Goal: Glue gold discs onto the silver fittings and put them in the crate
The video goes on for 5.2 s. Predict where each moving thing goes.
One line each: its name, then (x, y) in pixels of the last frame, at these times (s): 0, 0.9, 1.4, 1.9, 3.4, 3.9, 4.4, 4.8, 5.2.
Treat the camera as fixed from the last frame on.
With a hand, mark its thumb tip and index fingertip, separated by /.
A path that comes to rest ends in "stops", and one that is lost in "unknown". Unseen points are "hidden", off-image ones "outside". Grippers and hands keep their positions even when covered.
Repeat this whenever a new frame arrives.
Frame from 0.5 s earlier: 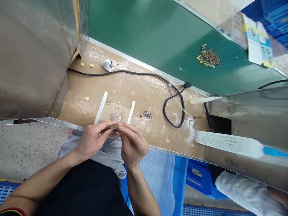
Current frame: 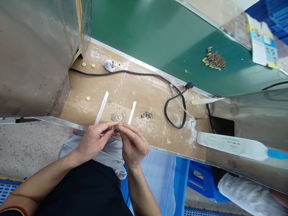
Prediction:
silver fitting: (117, 128) (117, 132) (117, 135) (119, 139) (168, 160) (151, 143) hidden hidden hidden
gold disc: (113, 128) (116, 132) (117, 134) (118, 136) hidden hidden hidden hidden hidden
gold disc: (88, 98) (88, 98) (88, 98) (88, 98) hidden hidden hidden hidden (90, 110)
left hand: (114, 131)/(121, 123) (112, 134)/(121, 125) (113, 136)/(122, 133) (114, 136)/(125, 122) unknown
right hand: (120, 130)/(119, 127) (122, 136)/(120, 133) (121, 141)/(119, 139) (123, 137)/(123, 133) (168, 156)/(166, 153) (152, 141)/(150, 143) (172, 152)/(163, 150) (167, 123)/(163, 118) (158, 114)/(152, 112)

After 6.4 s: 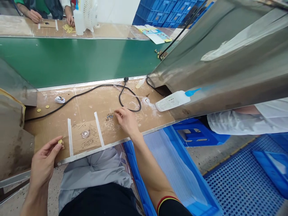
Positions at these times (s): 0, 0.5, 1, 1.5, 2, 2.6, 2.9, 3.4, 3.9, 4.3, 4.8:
gold disc: (60, 142) (63, 145) (64, 146) hidden hidden (76, 146) stops
left hand: (62, 143)/(60, 137) (60, 145)/(64, 140) (64, 145)/(68, 140) unknown
right hand: (117, 114)/(113, 113) (115, 117)/(112, 119) (112, 125)/(108, 125) (108, 123)/(106, 120) (110, 129)/(106, 128) (92, 136)/(87, 136) (92, 136)/(87, 137) (92, 136)/(86, 137) (91, 136)/(86, 137) (92, 137)/(85, 137) (93, 135)/(87, 135)

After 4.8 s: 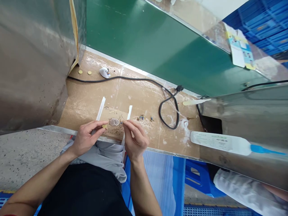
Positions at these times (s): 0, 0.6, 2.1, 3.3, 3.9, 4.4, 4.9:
gold disc: (104, 126) (105, 127) (112, 134) hidden hidden (119, 141) (122, 145)
silver fitting: (122, 122) (122, 121) (116, 134) (114, 138) (116, 138) (120, 143) (123, 147)
left hand: (105, 129)/(108, 123) (105, 128)/(108, 123) (112, 136)/(118, 129) (111, 137)/(118, 135) (114, 137)/(121, 135) (115, 141)/(125, 131) (117, 143)/(130, 133)
right hand: (126, 125)/(122, 122) (126, 124)/(122, 120) (119, 136)/(119, 134) (118, 142)/(117, 142) (120, 144)/(120, 143) (121, 139)/(121, 137) (123, 143)/(125, 142)

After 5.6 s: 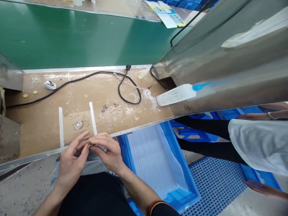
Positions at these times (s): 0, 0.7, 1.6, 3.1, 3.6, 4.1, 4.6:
silver fitting: (90, 146) (141, 132) (137, 130) hidden hidden hidden hidden
silver fitting: (116, 105) (116, 105) (116, 105) (113, 102) (116, 101) (118, 101) (119, 100)
left hand: (90, 143)/(88, 132) (104, 144)/(99, 132) (106, 148)/(104, 137) (52, 79)/(58, 80) (59, 82)/(61, 86) (60, 81)/(62, 83) (59, 81)/(62, 82)
right hand: (91, 146)/(89, 141) (141, 128)/(140, 129) (137, 128)/(136, 129) (114, 104)/(112, 104) (117, 103)/(115, 102) (119, 102)/(118, 101) (120, 101)/(118, 100)

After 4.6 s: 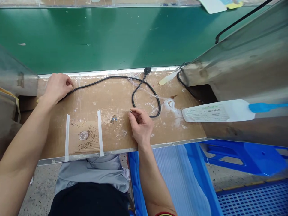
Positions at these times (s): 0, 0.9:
left hand: (68, 86)/(72, 86) (67, 81)/(69, 80)

